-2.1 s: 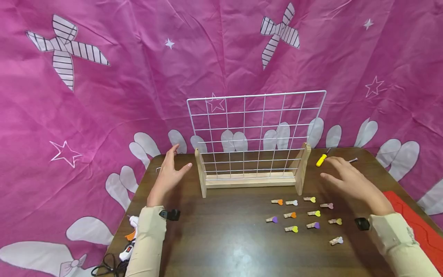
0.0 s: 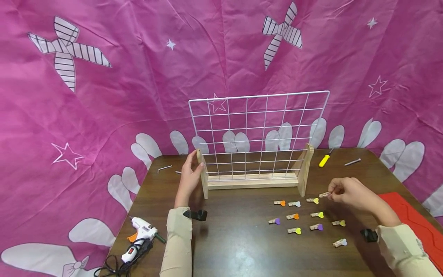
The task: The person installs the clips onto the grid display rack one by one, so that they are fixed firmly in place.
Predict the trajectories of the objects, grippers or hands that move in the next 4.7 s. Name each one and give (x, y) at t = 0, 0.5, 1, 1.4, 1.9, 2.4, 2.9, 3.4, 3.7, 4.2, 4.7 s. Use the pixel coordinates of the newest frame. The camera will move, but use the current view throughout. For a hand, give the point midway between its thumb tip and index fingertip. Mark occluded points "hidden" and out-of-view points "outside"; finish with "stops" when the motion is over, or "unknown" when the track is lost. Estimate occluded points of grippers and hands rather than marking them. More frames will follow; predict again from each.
pink heart wooden clip: (325, 195) (317, 177) (296, 149) (277, 121) (240, 96) (206, 90) (193, 94) stops
right hand: (330, 197) (316, 177) (300, 145) (282, 116) (246, 88) (210, 81) (195, 88) (194, 90) (194, 91) (227, 106) (256, 140)

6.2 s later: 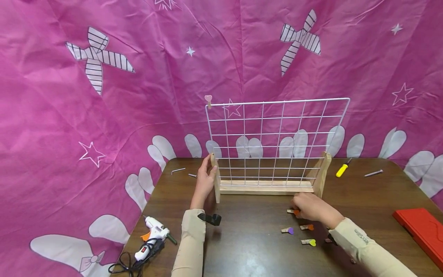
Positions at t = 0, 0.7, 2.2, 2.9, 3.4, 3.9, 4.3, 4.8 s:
orange heart wooden clip: (293, 212) (290, 211) (236, 109) (221, 101) stops
right hand: (296, 213) (292, 211) (239, 103) (223, 95) (223, 99) (242, 110) (267, 138) (293, 176)

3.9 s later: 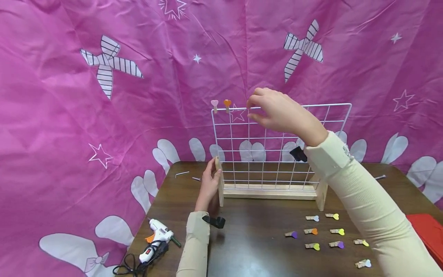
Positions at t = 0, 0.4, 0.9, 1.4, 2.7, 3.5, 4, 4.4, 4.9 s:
white heart wooden clip: (313, 219) (313, 219) (313, 219) (313, 219) (306, 207) (277, 160) (249, 115) (240, 101) (238, 104)
right hand: (247, 114) (271, 141) (297, 179) (311, 210) (306, 208) (278, 156) (250, 110) (242, 95) (239, 99)

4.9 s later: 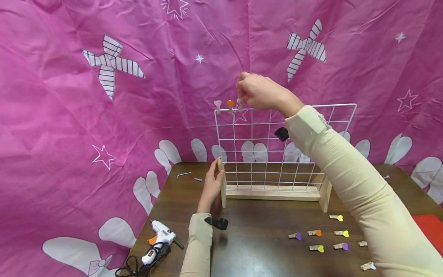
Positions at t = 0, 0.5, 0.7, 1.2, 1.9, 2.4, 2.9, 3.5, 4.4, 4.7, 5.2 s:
yellow heart wooden clip: (336, 218) (336, 218) (336, 218) (336, 218) (336, 218) (336, 215) (336, 216) (332, 211) (304, 145) (287, 116) (259, 100)
right hand: (242, 99) (240, 103) (246, 104) (291, 145) (327, 197) (338, 216) (338, 218) (336, 214) (309, 143) (291, 113) (262, 93)

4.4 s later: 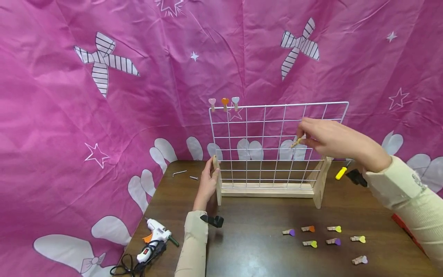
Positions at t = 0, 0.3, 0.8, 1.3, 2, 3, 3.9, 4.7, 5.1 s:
yellow heart wooden clip: (297, 142) (281, 114) (253, 98) (248, 103) stops
orange heart wooden clip: (309, 229) (309, 229) (309, 229) (309, 229) (309, 229) (309, 229) (308, 229) (302, 192) (290, 152)
right hand: (302, 141) (284, 111) (256, 91) (252, 96) (271, 116) (302, 211) (307, 232) (304, 193) (294, 153)

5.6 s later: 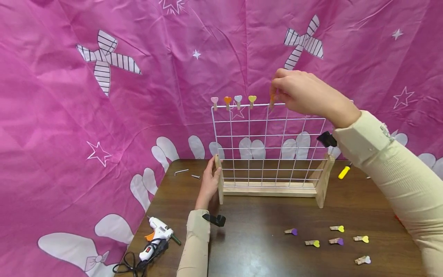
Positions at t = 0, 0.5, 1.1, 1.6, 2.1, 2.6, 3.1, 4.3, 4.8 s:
orange heart wooden clip: (273, 101) (264, 99) stops
purple heart wooden clip: (291, 232) (291, 232) (291, 232) (291, 232) (291, 232) (291, 232) (292, 232) (303, 178) (289, 119)
right hand: (276, 98) (264, 99) (271, 104) (288, 134) (293, 174) (293, 214) (292, 235) (303, 177) (292, 114)

